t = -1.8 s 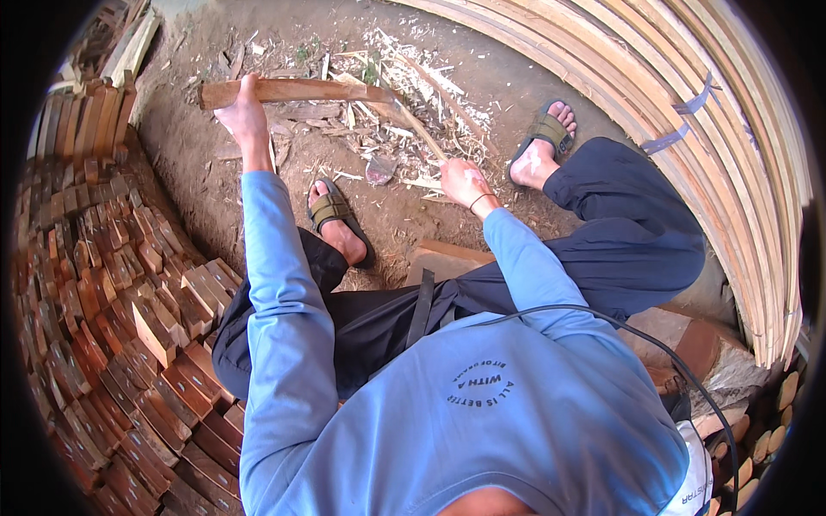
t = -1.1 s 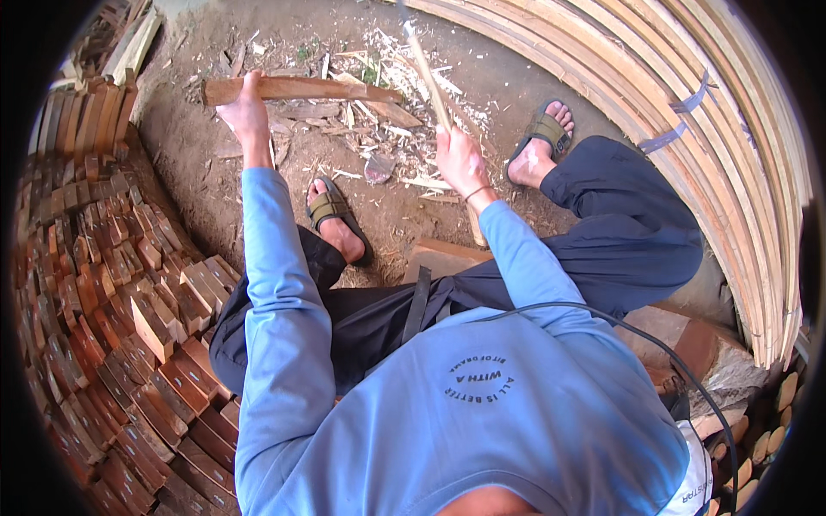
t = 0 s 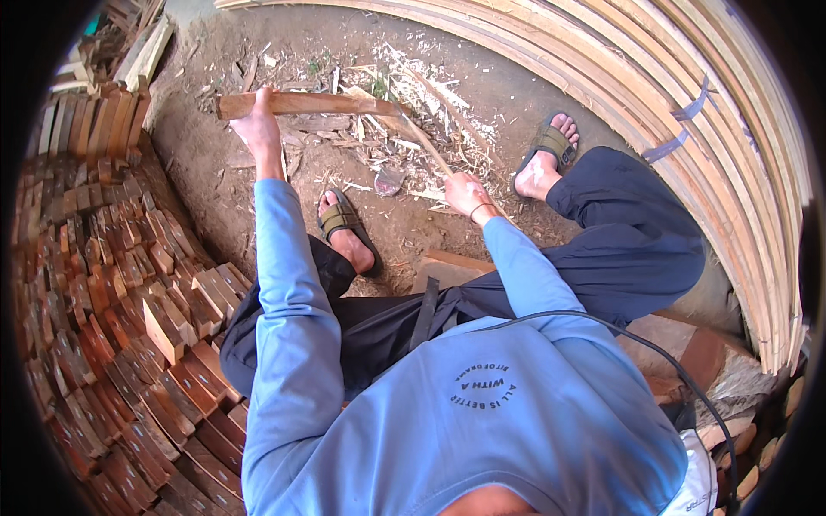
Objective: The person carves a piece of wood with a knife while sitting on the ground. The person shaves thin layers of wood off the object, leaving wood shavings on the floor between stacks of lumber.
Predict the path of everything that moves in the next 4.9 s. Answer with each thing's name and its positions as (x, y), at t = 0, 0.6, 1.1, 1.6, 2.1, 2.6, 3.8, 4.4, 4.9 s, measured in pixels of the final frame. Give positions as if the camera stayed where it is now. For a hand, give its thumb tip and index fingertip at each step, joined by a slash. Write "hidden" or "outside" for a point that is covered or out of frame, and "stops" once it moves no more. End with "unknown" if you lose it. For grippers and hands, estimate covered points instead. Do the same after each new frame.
long wooden-handled knife: (436, 156) (437, 157) (442, 137) (441, 126) (441, 119) (437, 161) stops
right hand: (443, 178)/(451, 187) (447, 176)/(453, 186) (444, 169)/(455, 178) (447, 155)/(449, 172) (449, 156)/(456, 172) (442, 173)/(450, 186) (447, 180)/(450, 197) (449, 181)/(454, 197) (449, 188)/(460, 195)

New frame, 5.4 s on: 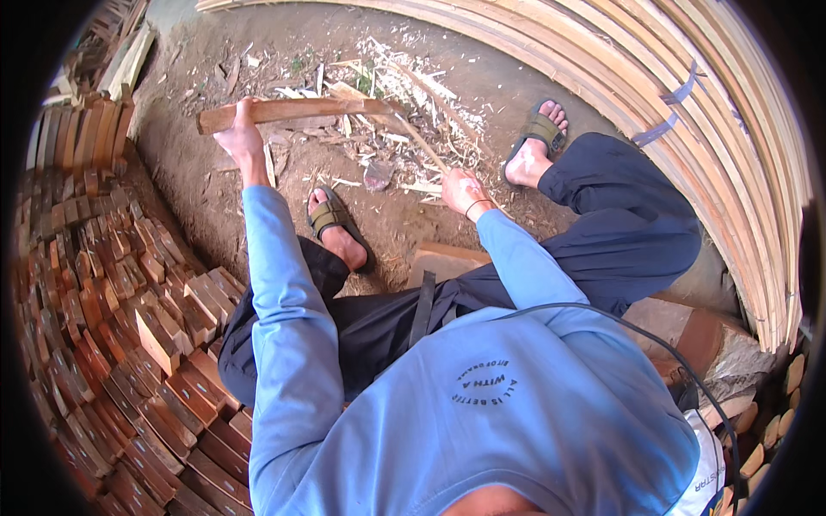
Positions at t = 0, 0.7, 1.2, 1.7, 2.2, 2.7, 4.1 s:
curved brown piece of wood: (297, 107) (300, 106) (290, 108) (295, 94) (285, 98) (279, 103) (281, 106)
long wooden-handled knife: (431, 154) (427, 147) (427, 152) (412, 127) (410, 141) (411, 141) (409, 119)
left hand: (246, 100)/(244, 105) (251, 98)/(249, 102) (240, 97)/(239, 100) (253, 79)/(247, 83) (241, 87)/(240, 91) (229, 96)/(231, 102) (230, 102)/(233, 105)
right hand: (436, 170)/(447, 181) (437, 162)/(444, 181) (438, 170)/(449, 189) (415, 143)/(419, 162) (420, 158)/(430, 175) (418, 152)/(430, 162) (418, 135)/(423, 154)

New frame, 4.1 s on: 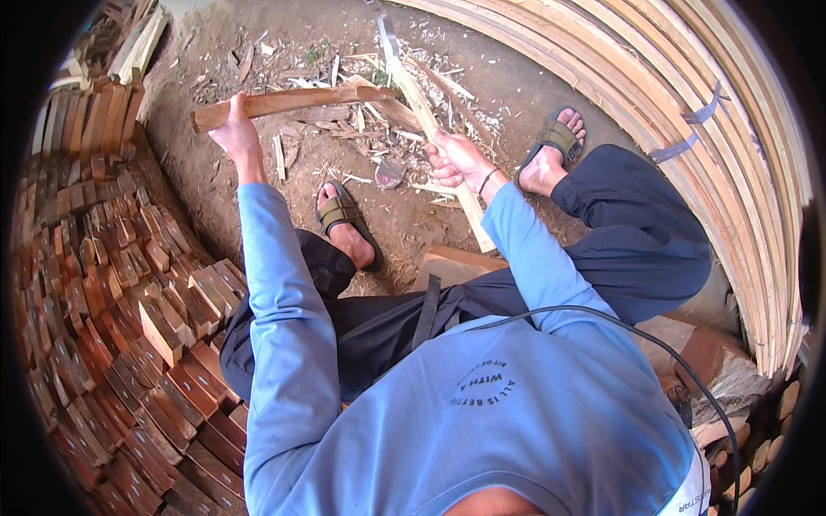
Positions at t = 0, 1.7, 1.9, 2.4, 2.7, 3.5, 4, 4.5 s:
long wooden-handled knife: (425, 119) (424, 133) (422, 131) (424, 115) (428, 144) (418, 112) (422, 138) (424, 142)
right hand: (433, 135)/(437, 156) (431, 149)/(441, 165) (428, 156)/(438, 165) (432, 147)/(440, 161) (438, 164)/(445, 175) (431, 144)/(438, 154) (433, 160)/(440, 173) (434, 159)/(442, 176)

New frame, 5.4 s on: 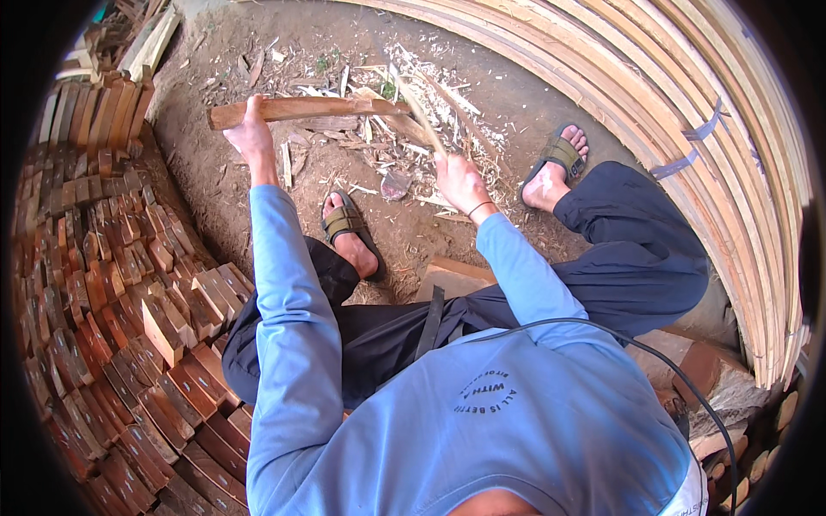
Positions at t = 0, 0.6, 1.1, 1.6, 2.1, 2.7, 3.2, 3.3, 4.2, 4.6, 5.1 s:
long wooden-handled knife: (429, 129) (436, 160) (431, 126) (434, 152) (435, 163) (433, 158) (437, 157) (437, 157) (436, 159) (436, 144) (437, 124)
right hand: (437, 158)/(446, 175) (444, 179)/(454, 184) (439, 156)/(448, 173) (444, 169)/(446, 190) (441, 180)/(445, 198) (440, 169)/(444, 187) (444, 177)/(453, 195) (445, 172)/(449, 189) (441, 170)/(448, 184) (440, 172)/(449, 179) (440, 158)/(447, 170)

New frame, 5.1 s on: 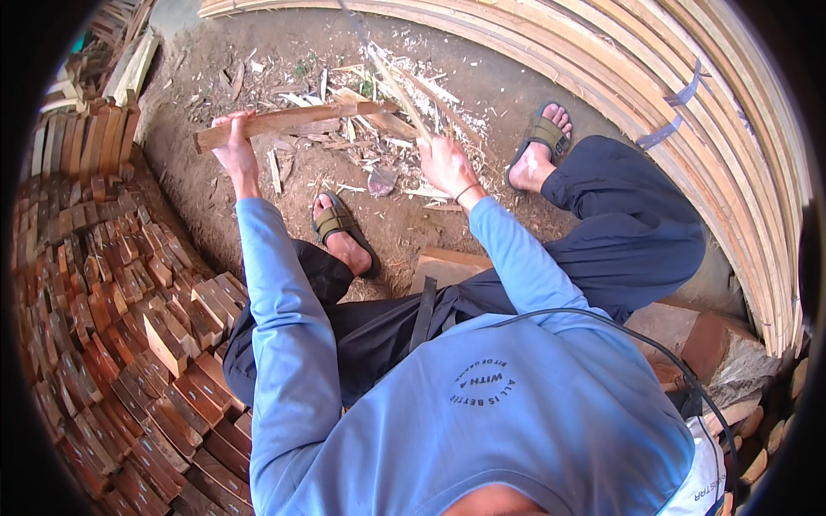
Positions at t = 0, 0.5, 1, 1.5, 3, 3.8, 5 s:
long wooden-handled knife: (414, 116) (414, 118) (418, 152) (411, 121) (416, 138) (424, 153) (413, 134)
right hand: (420, 149)/(429, 161) (418, 142)/(428, 156) (424, 164)/(433, 174) (421, 149)/(423, 159) (422, 163)/(429, 175) (429, 175)/(440, 180) (421, 158)/(426, 162)

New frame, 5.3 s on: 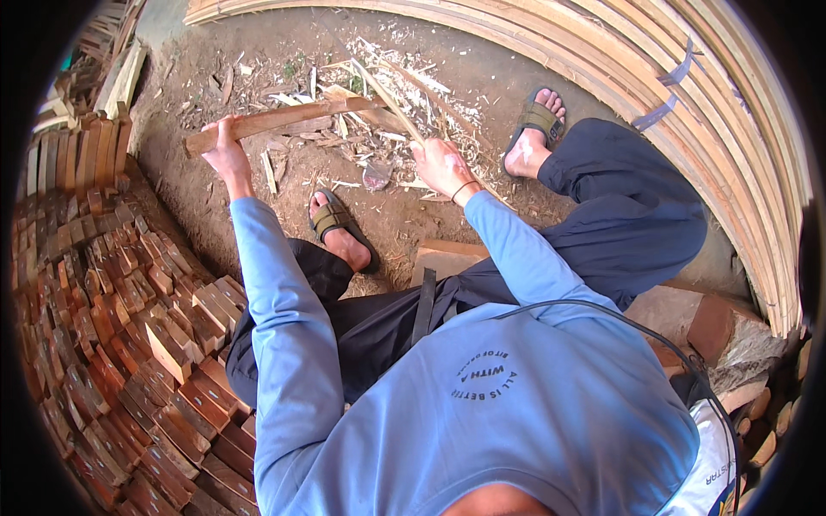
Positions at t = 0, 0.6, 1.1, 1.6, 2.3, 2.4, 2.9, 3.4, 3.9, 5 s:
long wooden-handled knife: (407, 124) (417, 143) (415, 131) (412, 122) (409, 115) (405, 108) (415, 139) (418, 133) (406, 110) (464, 82)
right hand: (414, 148)/(425, 157) (425, 164)/(436, 172) (428, 157)/(438, 169) (426, 146)/(438, 159) (419, 146)/(430, 154) (417, 137)/(426, 148) (426, 157)/(436, 167) (428, 151)/(438, 160) (418, 142)/(429, 157) (453, 97)/(457, 117)

